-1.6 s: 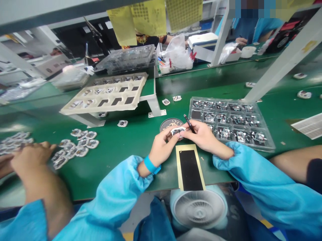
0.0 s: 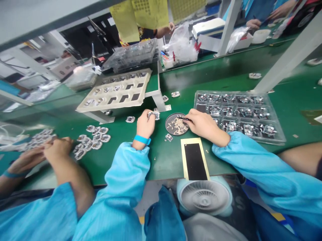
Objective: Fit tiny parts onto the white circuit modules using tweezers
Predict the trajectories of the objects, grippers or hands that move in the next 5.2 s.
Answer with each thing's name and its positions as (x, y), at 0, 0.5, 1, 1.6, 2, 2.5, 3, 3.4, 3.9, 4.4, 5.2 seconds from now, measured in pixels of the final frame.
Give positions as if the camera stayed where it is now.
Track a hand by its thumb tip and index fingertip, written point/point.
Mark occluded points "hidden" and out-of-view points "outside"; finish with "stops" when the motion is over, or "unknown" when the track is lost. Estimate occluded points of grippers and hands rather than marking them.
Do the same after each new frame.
black tweezers: (185, 118) (209, 109) (199, 120) (195, 125) (194, 125) (193, 127) (195, 125) (207, 115) (205, 119) (205, 120) (201, 124)
white circuit module: (155, 115) hidden hidden (141, 109) stops
white circuit module: (165, 98) (165, 98) (151, 103) (178, 150) (179, 150) (180, 148) (180, 149) (180, 140) (178, 138) (177, 135) (179, 136)
left hand: (153, 115)/(155, 115) (156, 100)/(153, 97) (150, 110)/(146, 104) (178, 162)/(186, 151) (180, 162)/(187, 152) (182, 161)/(187, 150) (182, 161)/(187, 150) (186, 151)/(187, 137) (181, 142)/(183, 138) (184, 133)/(184, 130) (185, 135)/(186, 131)
right hand: (185, 121)/(185, 121) (200, 108)/(198, 118) (191, 128)/(190, 128) (188, 132)/(187, 131) (188, 132)/(188, 130) (187, 134)/(187, 133) (188, 132)/(188, 131) (197, 121)/(199, 120) (195, 125)/(198, 123) (194, 126)/(196, 125) (190, 132)/(189, 131)

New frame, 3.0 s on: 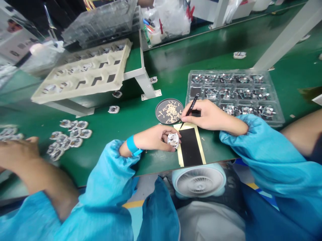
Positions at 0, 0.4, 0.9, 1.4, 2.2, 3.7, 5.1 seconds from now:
black tweezers: (189, 111) (204, 97) (202, 101) (202, 102) (197, 109) (198, 106) (219, 101)
white circuit module: (173, 140) (173, 130) (171, 128) (170, 124) (173, 125) (170, 120) (168, 124)
left hand: (176, 152)/(181, 140) (180, 142)/(181, 126) (174, 131)/(176, 126) (177, 121)/(177, 118) (178, 123)/(179, 118) (173, 116)/(175, 109) (175, 118)/(173, 116)
right hand: (182, 120)/(182, 119) (191, 105)/(194, 104) (189, 111)/(192, 108) (188, 112)/(191, 110) (183, 119)/(183, 118) (184, 115)/(182, 114) (212, 108)/(214, 105)

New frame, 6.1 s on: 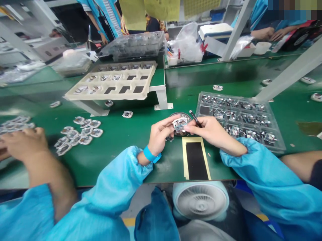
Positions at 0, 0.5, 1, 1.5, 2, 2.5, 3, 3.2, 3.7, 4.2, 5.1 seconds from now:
black tweezers: (195, 119) (197, 117) (197, 117) (194, 120) (196, 120) (197, 122) (200, 116) (197, 122) (187, 127) (192, 127) (191, 122)
white circuit module: (180, 124) (183, 124) (185, 125) (189, 125) (191, 126) (195, 127) (199, 127) (197, 128) (185, 129) (187, 130) (146, 109)
left hand: (175, 128)/(180, 116) (180, 130)/(183, 117) (185, 132)/(186, 119) (185, 129)/(186, 120) (188, 131)/(185, 126) (185, 131)/(184, 128) (183, 132)/(184, 128) (183, 133)/(185, 130) (182, 130)/(182, 128) (180, 129)/(182, 124) (146, 109)/(144, 110)
right hand: (184, 130)/(186, 130) (186, 125)/(191, 130) (187, 127)/(192, 131) (185, 130)/(185, 129) (183, 130)/(186, 130) (189, 125)/(189, 126) (194, 121)/(194, 122) (189, 128)/(188, 127) (187, 131)/(182, 126) (186, 130)/(183, 125) (187, 124)/(187, 123)

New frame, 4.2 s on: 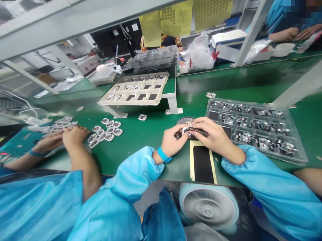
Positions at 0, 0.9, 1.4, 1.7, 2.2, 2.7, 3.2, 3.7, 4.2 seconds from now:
black tweezers: (198, 131) (198, 126) (209, 124) (205, 126) (203, 131) (203, 133) (207, 127) (212, 124) (204, 129)
white circuit module: (187, 131) (158, 114) (158, 109) stops
white circuit module: hidden hidden hidden hidden (190, 159) (191, 159) (192, 157) (188, 143) (186, 152)
left hand: (188, 132)/(190, 127) (158, 113)/(156, 114) unknown
right hand: (193, 133)/(190, 128) (195, 128)/(195, 127) (205, 119)/(205, 129) (198, 132)/(197, 130) (197, 137)/(197, 136) (198, 138)/(197, 137) (200, 133)/(200, 132) (204, 127)/(204, 127) (197, 134)/(197, 135)

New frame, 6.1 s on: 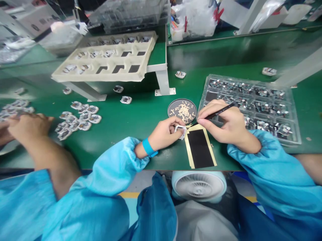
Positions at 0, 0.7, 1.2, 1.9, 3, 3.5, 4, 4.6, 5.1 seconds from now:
black tweezers: (214, 114) (204, 122) (206, 117) (245, 88) (215, 93) (212, 102) (203, 107) (206, 105) (207, 103)
white circuit module: (181, 131) (181, 131) (181, 128) (177, 120) (188, 125) (183, 119) (183, 111) (186, 112) (187, 111)
small metallic circuit insert: hidden hidden hidden hidden (196, 109) (192, 106) (186, 111) (187, 113) (189, 111)
left hand: (184, 132)/(184, 127) (183, 131)/(185, 125) (183, 128)/(185, 122) (182, 124)/(178, 114) (195, 115)/(195, 118) (186, 107)/(189, 112) (177, 111)/(186, 103) (187, 117)/(189, 102) (190, 119)/(188, 101)
right hand: (199, 122)/(200, 120) (192, 128)/(191, 126) (194, 125)/(194, 123) (242, 84)/(229, 95) (199, 105)/(197, 97) (195, 105)/(194, 108) (187, 113)/(193, 121) (189, 115)/(198, 121) (191, 110)/(200, 120)

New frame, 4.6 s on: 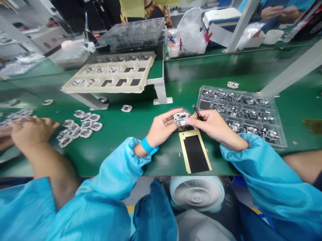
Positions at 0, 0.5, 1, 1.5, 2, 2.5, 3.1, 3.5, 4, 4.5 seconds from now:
black tweezers: (198, 113) (199, 111) (198, 112) (199, 112) (196, 115) (195, 115) (194, 120) (188, 121) (199, 110) (197, 118)
white circuit module: (181, 119) (183, 117) (182, 118) (183, 117) (180, 119) (183, 121) (180, 123) (174, 123) hidden hidden
white circuit module: (151, 88) (151, 88) (151, 88) (151, 88) (151, 88) (151, 88) (151, 88) (150, 92) (149, 96) (149, 99)
left hand: (183, 124)/(184, 110) (185, 125)/(184, 109) (184, 125)/(183, 111) (187, 123)/(184, 111) (183, 120)/(185, 112) (185, 122)/(184, 116) (182, 124)/(185, 118) (178, 123)/(182, 117) unknown
right hand: (184, 121)/(192, 127) (186, 118)/(195, 126) (185, 118)/(192, 125) (185, 118)/(187, 114) (184, 122)/(184, 118) (184, 122)/(185, 120) (186, 124)/(186, 121) (184, 124)/(183, 121) (192, 109)/(188, 110) (190, 125)/(188, 124)

